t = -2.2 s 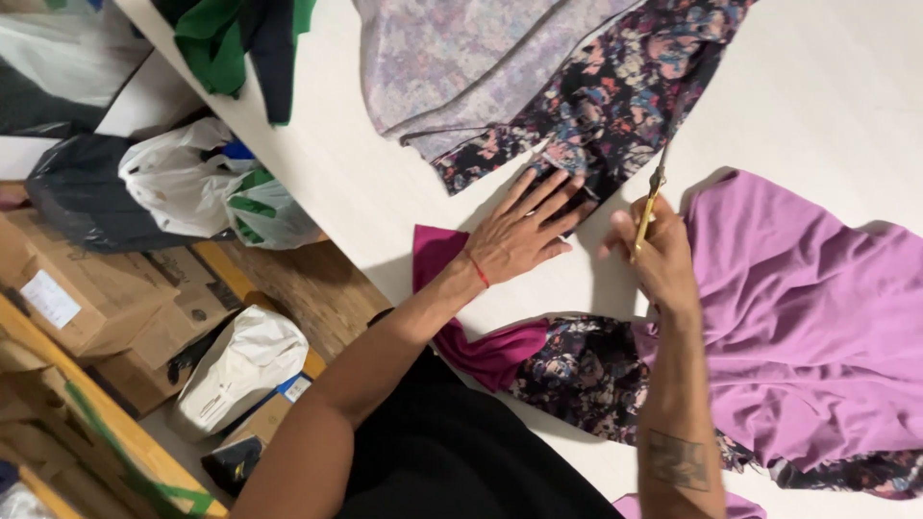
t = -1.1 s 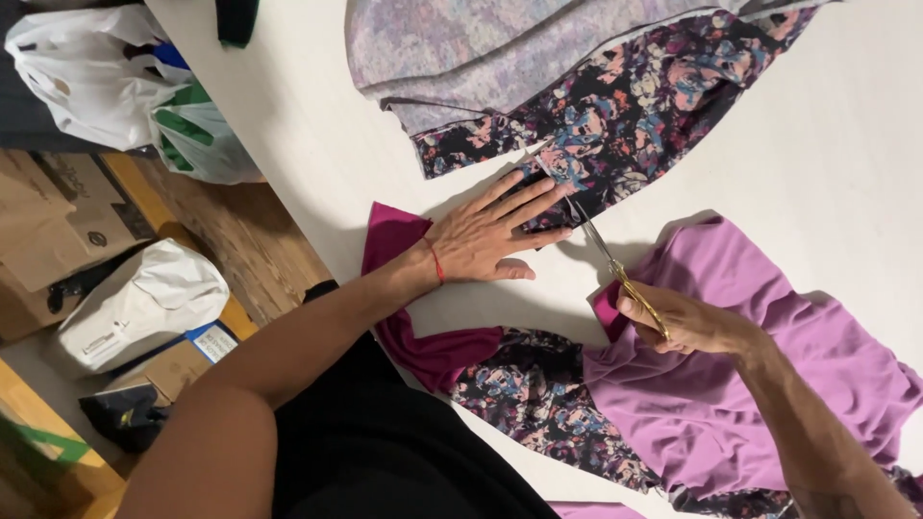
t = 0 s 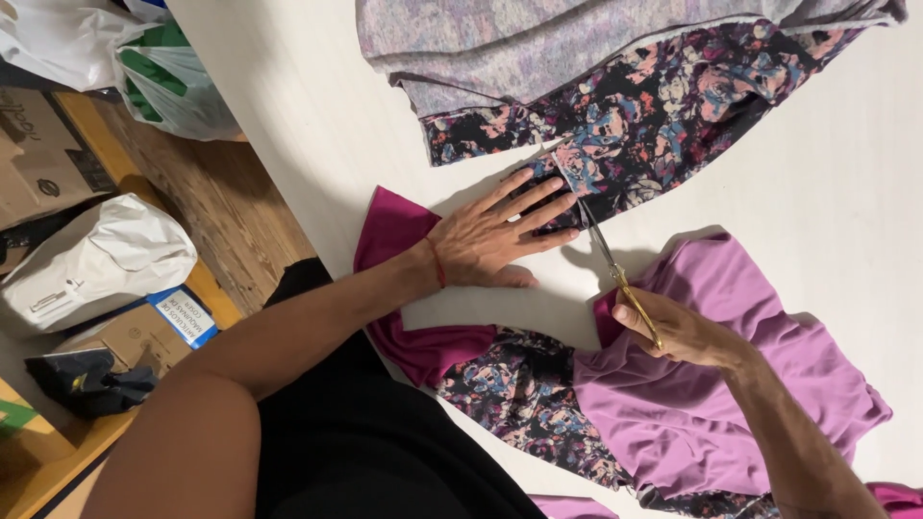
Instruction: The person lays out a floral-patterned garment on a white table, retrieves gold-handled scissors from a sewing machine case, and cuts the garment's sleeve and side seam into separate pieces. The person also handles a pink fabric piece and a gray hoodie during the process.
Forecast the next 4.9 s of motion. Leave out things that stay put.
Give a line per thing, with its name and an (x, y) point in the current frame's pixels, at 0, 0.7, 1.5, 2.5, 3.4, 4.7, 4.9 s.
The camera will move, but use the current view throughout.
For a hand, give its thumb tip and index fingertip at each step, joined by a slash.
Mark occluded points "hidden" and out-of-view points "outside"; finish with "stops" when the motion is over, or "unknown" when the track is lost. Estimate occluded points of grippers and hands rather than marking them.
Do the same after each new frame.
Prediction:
gold-handled scissors: (617, 274) (612, 269) (610, 265) (605, 256) (599, 245) (592, 216) (587, 210)
right hand: (621, 308)/(621, 328) (610, 303)/(619, 324) (608, 303)/(618, 323) (607, 287)/(614, 310) (592, 279)/(603, 298) (584, 246)/(597, 270) (579, 239)/(599, 262)

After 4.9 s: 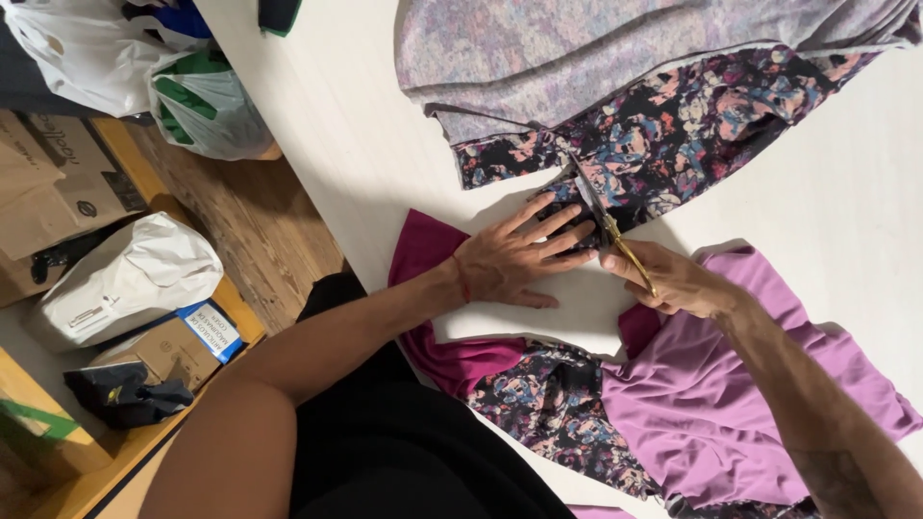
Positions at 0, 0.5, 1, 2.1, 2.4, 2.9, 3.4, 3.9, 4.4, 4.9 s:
gold-handled scissors: (610, 228) (609, 230) (633, 280) (555, 229) (567, 222) (562, 218) (567, 199) (579, 191) (589, 183) (604, 176)
small floral fabric piece: hidden hidden (565, 239) (619, 234) stops
left hand: (563, 310)/(597, 256) (558, 310)/(588, 260) (554, 335)/(570, 286) (523, 239)/(566, 210) (540, 260)/(561, 210) (533, 242)/(599, 211) (530, 227)/(600, 213) (538, 231)/(604, 208) (540, 252)/(600, 207) (542, 268)/(582, 211)
right hand: (603, 257)/(623, 278) (603, 258)/(626, 278) (643, 333)/(632, 337) (557, 237)/(502, 244) (572, 228)/(507, 243) (560, 218)/(496, 233) (550, 192)/(505, 211) (562, 193)/(515, 210) (563, 183)/(518, 206) (589, 166)/(541, 195)

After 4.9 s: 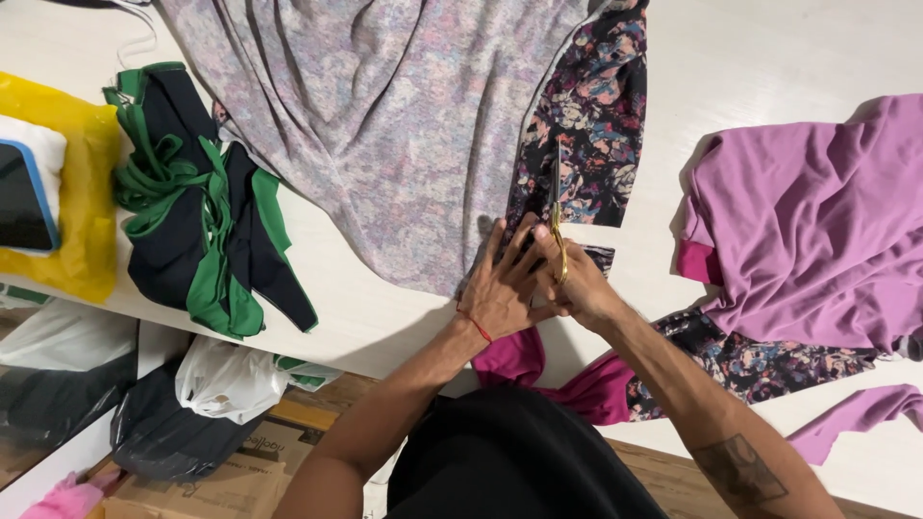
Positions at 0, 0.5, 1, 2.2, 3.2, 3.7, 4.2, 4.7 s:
gold-handled scissors: (557, 213) (559, 198) (610, 264) (662, 238) (660, 253) (779, 241) (767, 265) (794, 283)
floral-patterned garment: (425, 123) (425, 123) (425, 123) (422, 80) (422, 92) (415, 97) stops
small floral fabric piece: (600, 261) (600, 261) (600, 261) (600, 261) (600, 261) (600, 261) (599, 279) (603, 280)
left hand: (578, 311)/(567, 247) (576, 307)/(567, 246) (576, 305)/(568, 246) (668, 78)/(666, 91) (613, 183)/(649, 154) (594, 158)/(603, 146) (559, 270)/(559, 247) (570, 261)/(564, 255)
right hand: (539, 226)/(533, 258) (545, 210)/(533, 246) (581, 287)/(570, 306) (549, 255)/(577, 240) (556, 275)/(584, 226) (639, 279)/(667, 251) (702, 291)/(733, 265) (615, 277)/(631, 257)

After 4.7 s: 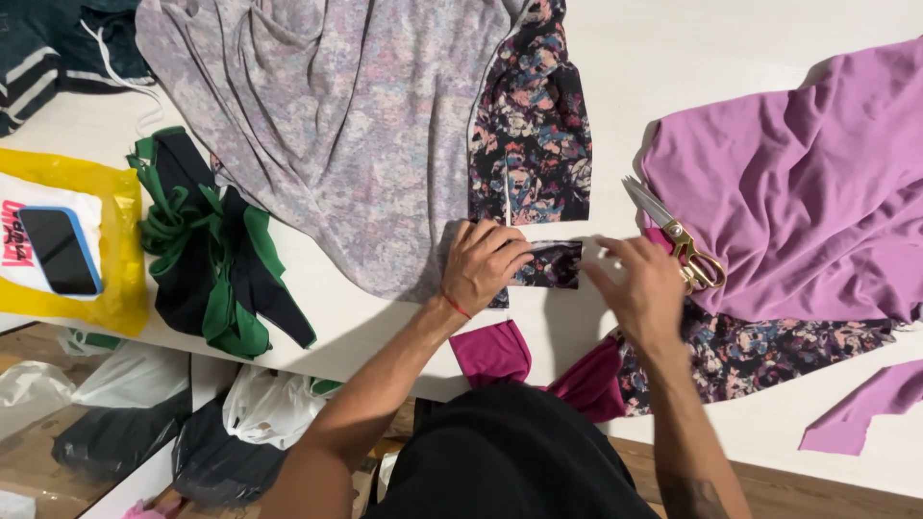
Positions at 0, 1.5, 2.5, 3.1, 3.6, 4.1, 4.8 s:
small floral fabric piece: (548, 265) (545, 274) (552, 171) (552, 167) (553, 168) (551, 165) (554, 157)
left hand: (532, 254)/(526, 249) (556, 290)/(538, 268) (523, 207)/(529, 206) (526, 198)/(522, 189) (530, 124)/(521, 121) (513, 123)/(507, 124) (522, 215)/(516, 207)
right hand: (586, 266)/(599, 244) (588, 284)/(582, 275) (594, 211)/(595, 211) (595, 209)/(598, 198) (585, 139)/(581, 119) (579, 128)/(584, 122) (585, 201)/(589, 189)

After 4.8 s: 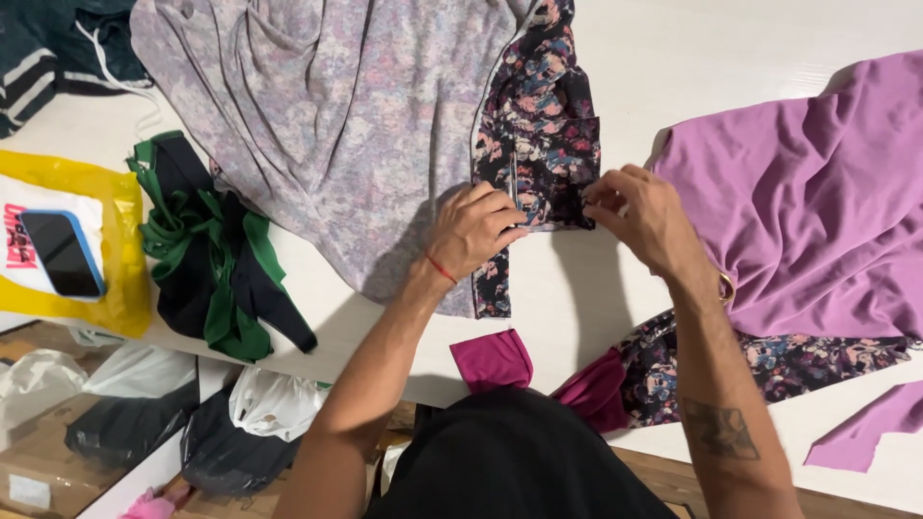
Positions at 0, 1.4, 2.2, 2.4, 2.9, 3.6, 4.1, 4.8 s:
floral-patterned garment: (368, 130) (371, 117) (377, 102) (382, 104) (372, 121) (366, 126) stops
small floral fabric piece: (557, 176) (560, 178) (575, 150) (575, 150) (575, 150) (575, 150) (575, 150) (562, 165)
left hand: (524, 229)/(518, 220) (589, 100)/(590, 89) (612, 98)/(617, 101) (612, 88)/(622, 93) (502, 126)/(534, 112) (551, 43)/outside (478, 16)/(458, 5) (532, 135)/(519, 125)
right hand: (589, 216)/(594, 204) (578, 166)/(608, 156) (521, 215)/(535, 167) (523, 216)/(544, 166) (581, 95)/(606, 84) (580, 69)/(595, 73) (593, 54)/(622, 62) (586, 149)/(605, 148)

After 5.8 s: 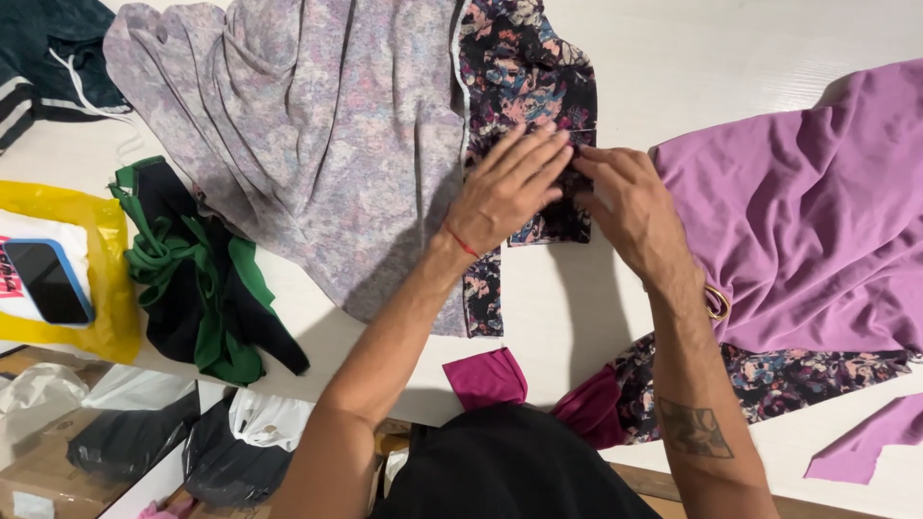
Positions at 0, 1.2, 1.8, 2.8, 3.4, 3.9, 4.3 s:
gold-handled scissors: (715, 301) (660, 270) (625, 313) (496, 236) (498, 231) (496, 221) (498, 210)
left hand: (563, 190)/(572, 148) (497, 221)/(495, 180) (493, 202)/(483, 183) (493, 193)/(489, 186) stops
right hand: (579, 198)/(572, 166) (668, 315)/(685, 288) (598, 350)/(603, 319) (490, 251)/(478, 265) (494, 252)/(486, 266) (485, 237)/(486, 257) (492, 231)/(491, 252)

